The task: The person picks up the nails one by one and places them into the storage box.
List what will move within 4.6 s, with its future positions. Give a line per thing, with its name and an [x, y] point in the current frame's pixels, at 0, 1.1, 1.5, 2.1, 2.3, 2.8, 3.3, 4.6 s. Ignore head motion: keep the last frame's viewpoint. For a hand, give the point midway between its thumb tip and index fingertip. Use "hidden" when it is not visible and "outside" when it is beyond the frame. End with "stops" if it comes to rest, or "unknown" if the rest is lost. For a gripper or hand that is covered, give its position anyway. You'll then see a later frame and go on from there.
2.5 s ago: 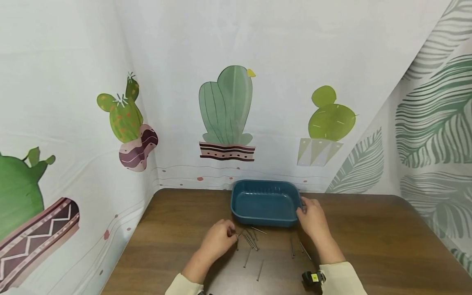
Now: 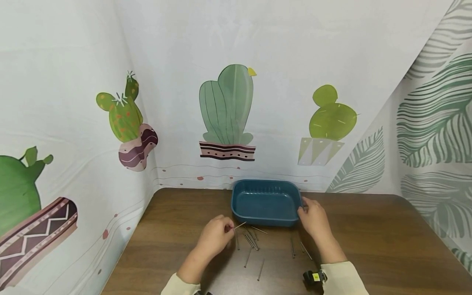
metal nail: [239, 225] [239, 213] [242, 204] [242, 194] [244, 192] [246, 190] [248, 189] [267, 212]
left hand: [234, 231] [236, 218] [237, 209] [240, 200] [241, 198] [243, 195] [243, 194] [242, 191]

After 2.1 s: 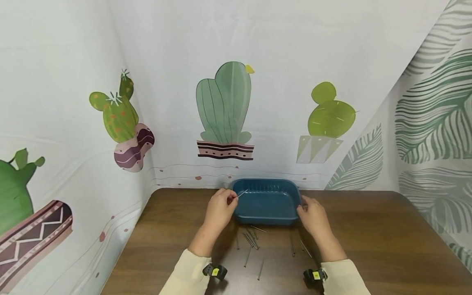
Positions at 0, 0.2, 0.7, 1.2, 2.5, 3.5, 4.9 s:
metal nail: [241, 193] [243, 191] [245, 189] [246, 188] [266, 211] stops
left hand: [239, 199] [240, 197] [242, 195] [242, 194] [241, 191] [237, 205] [238, 234]

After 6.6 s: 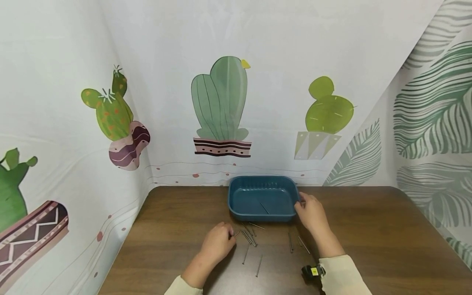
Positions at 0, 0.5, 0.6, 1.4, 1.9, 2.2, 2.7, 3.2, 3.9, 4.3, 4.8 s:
metal nail: [234, 238] [233, 236] [233, 236] [233, 235] [233, 233] [230, 230] [225, 219] [223, 208] [230, 198] [236, 193] [238, 191]
left hand: [233, 239] [232, 242] [231, 242] [229, 244] [230, 240] [229, 234] [223, 223] [222, 212] [229, 201] [235, 198] [237, 195]

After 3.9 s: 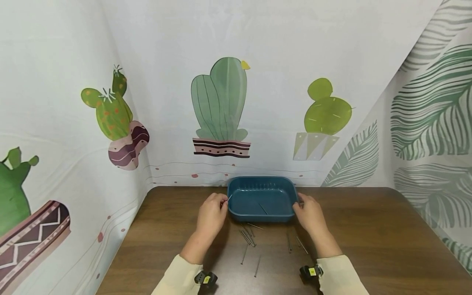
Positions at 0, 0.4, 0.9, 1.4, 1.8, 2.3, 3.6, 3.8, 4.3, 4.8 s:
metal nail: [229, 198] [235, 193] [237, 191] [239, 191] [240, 191] [259, 205] stops
left hand: [228, 201] [234, 198] [236, 195] [237, 195] [239, 194] [241, 192] [241, 210] [242, 217] [246, 230] [249, 240]

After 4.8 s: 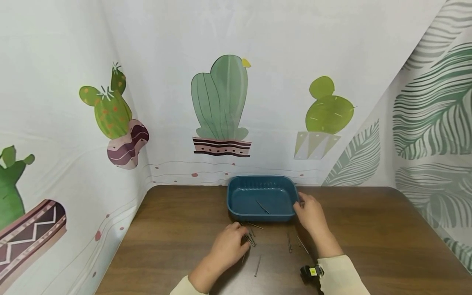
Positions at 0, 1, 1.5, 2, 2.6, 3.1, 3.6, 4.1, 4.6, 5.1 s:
metal nail: [244, 257] [247, 242] [247, 242] [247, 242] [247, 241] hidden hidden hidden [239, 232] [235, 222]
left hand: [249, 240] [248, 246] [247, 245] [246, 245] [245, 246] [245, 241] [244, 240] [241, 242] [240, 233] [240, 219]

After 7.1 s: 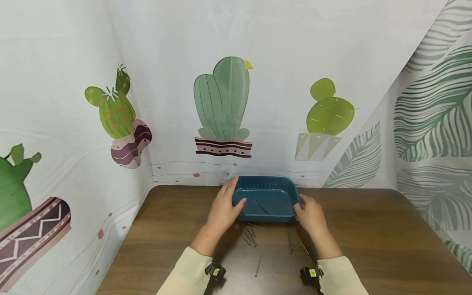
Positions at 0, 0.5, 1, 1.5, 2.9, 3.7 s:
left hand: [243, 188] [244, 192] [245, 200] [244, 217] [248, 241] [248, 242]

